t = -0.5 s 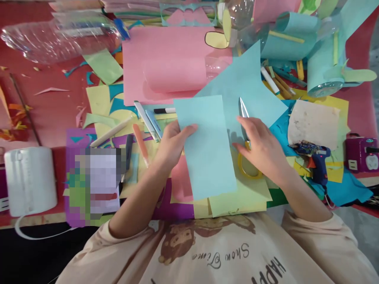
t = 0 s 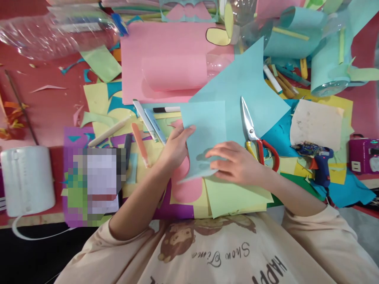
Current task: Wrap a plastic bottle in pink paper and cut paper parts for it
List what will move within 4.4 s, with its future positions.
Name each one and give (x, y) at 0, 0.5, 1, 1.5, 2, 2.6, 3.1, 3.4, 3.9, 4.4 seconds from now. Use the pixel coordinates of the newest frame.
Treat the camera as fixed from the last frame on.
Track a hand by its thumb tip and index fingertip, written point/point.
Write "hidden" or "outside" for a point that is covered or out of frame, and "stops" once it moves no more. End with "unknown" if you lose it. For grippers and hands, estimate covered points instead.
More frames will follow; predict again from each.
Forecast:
small light blue paper piece: (205, 139) (214, 137) (218, 150) (218, 151) (218, 151) (219, 151) (218, 151) (218, 151) (218, 151) (215, 164)
left hand: (196, 125)/(196, 129) (209, 137)/(204, 125) (214, 144)/(207, 121) (211, 139)/(209, 132) (211, 138)/(212, 132) (207, 138)/(212, 134) (208, 137)/(212, 135) (208, 138)/(212, 130) (208, 138)/(212, 135) (214, 147)/(217, 146)
right hand: (212, 171)/(214, 170) (228, 136)/(237, 144) (228, 139)/(228, 122) (227, 138)/(226, 134) (227, 138)/(227, 135) (227, 138)/(226, 135) (228, 138)/(227, 137) (228, 137)/(226, 136) (227, 138)/(226, 137) (222, 150)/(219, 150)

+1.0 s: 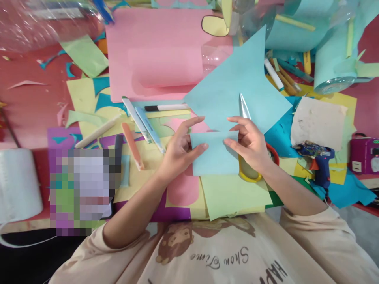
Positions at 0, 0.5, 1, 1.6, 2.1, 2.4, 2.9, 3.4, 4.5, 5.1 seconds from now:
small light blue paper piece: (215, 152) (215, 153) (216, 153) (216, 153) (215, 153) (215, 153) (215, 154) (212, 166) (209, 134) (212, 129)
left hand: (210, 146)/(203, 121) (208, 140)/(206, 133) (207, 140)/(208, 133) (203, 139)/(209, 135) (204, 138)/(209, 135) (204, 139)/(208, 131) (204, 139)/(209, 136) (211, 149)/(214, 147) (189, 127)/(176, 110) (189, 129)/(180, 127)
right hand: (225, 141)/(226, 121) (225, 139)/(224, 135) (225, 139)/(224, 135) (225, 139)/(224, 136) (225, 139)/(224, 138) (226, 139)/(224, 137) (225, 139)/(223, 138) (220, 152)/(216, 152) (232, 132)/(237, 140) (235, 129)/(238, 137)

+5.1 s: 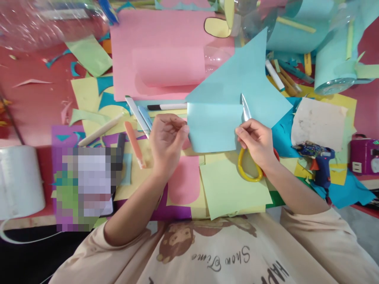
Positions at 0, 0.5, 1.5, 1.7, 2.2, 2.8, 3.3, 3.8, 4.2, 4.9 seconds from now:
small light blue paper piece: (214, 128) (215, 128) (218, 123) (218, 123) (218, 123) (219, 122) (222, 117) (224, 118) (224, 119) (223, 113)
left hand: (191, 127)/(182, 126) (190, 131)/(195, 124) (195, 131)/(196, 127) (196, 130)/(195, 128) (194, 131)/(194, 126) (194, 131)/(196, 124) (198, 134)/(202, 130) (200, 137)/(203, 124) (204, 141)/(205, 119) (207, 141)/(200, 113)
right hand: (236, 129)/(239, 137) (237, 127)/(241, 135) (241, 125)/(244, 132) (241, 124)/(244, 133) (240, 125)/(245, 133) (242, 123)/(245, 132) (245, 120)/(247, 129) (247, 119)/(249, 127) (250, 116)/(250, 124) (240, 127)/(239, 132)

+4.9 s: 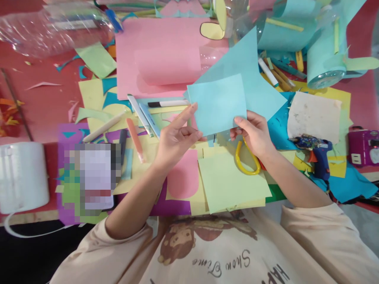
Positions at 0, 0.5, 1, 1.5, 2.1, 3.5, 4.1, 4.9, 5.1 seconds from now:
scissors with red and yellow handles: (248, 136) (248, 136) (248, 136) (248, 136) (249, 136) (288, 145) (269, 153) stops
small light blue paper piece: (218, 106) (219, 118) (228, 125) (219, 130) (202, 133) (200, 133) (207, 134) stops
left hand: (203, 133)/(196, 106) (197, 133)/(193, 121) (206, 133)/(207, 131) (209, 141)/(213, 130) (195, 141)/(196, 129) (192, 142)/(192, 127) (196, 150)/(199, 134) stops
right hand: (234, 118)/(234, 124) (233, 119)/(240, 126) (251, 104)/(245, 112) (231, 124)/(232, 118) (244, 148)/(251, 128) (278, 161)/(284, 144) (259, 164)/(260, 149) stops

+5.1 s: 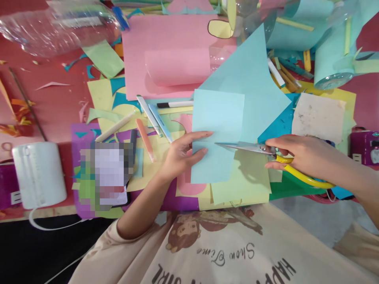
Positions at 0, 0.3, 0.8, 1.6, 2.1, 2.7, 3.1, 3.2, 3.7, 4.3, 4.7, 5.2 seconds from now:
scissors with red and yellow handles: (273, 153) (273, 153) (271, 153) (266, 155) (266, 154) (260, 157) (260, 156) (260, 156) (258, 156) (258, 158) (259, 134) (262, 129)
small light blue paper piece: (217, 136) (218, 135) (218, 137) (222, 138) (219, 143) (223, 144) (221, 144) (222, 144) (221, 145) (220, 128) (183, 104) (214, 155)
small light blue paper piece: hidden hidden hidden hidden hidden hidden hidden hidden hidden (215, 169) (200, 148) (223, 142)
left hand: (206, 150)/(209, 134) (206, 150)/(209, 134) (208, 150)/(211, 135) (211, 153)/(217, 137) (210, 152)/(217, 136) (212, 155)/(219, 139) (211, 155)/(219, 138) (211, 155)/(219, 138) (212, 155)/(220, 138) (210, 152)/(217, 135) (185, 132)/(176, 117) (204, 153)/(218, 146)
right hand: (264, 163)/(266, 151) (266, 164)/(267, 152) (263, 164)/(266, 152) (257, 168)/(259, 155) (259, 168)/(261, 155) (253, 171)/(259, 157) (253, 170)/(258, 158) (253, 171)/(258, 159) (250, 171)/(254, 156) (250, 170)/(254, 157) (261, 146)/(261, 134) (263, 142)/(268, 129)

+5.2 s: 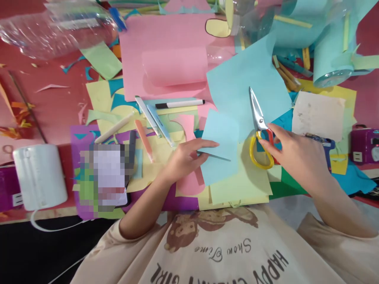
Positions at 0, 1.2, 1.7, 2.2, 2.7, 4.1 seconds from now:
small light blue paper piece: (213, 155) (177, 119) (219, 145) stops
small light blue paper piece: (221, 142) (219, 124) (222, 114) stops
left hand: (203, 153)/(217, 146) (172, 123)/(140, 98) (216, 141)/(216, 112) (213, 132)/(217, 128) (217, 139)/(220, 128) (213, 129)/(213, 128)
right hand: (262, 141)/(267, 128) (233, 145)/(224, 140) (225, 129)/(221, 125) (226, 129)/(226, 130) (224, 134)/(221, 132) (230, 128)/(226, 128)

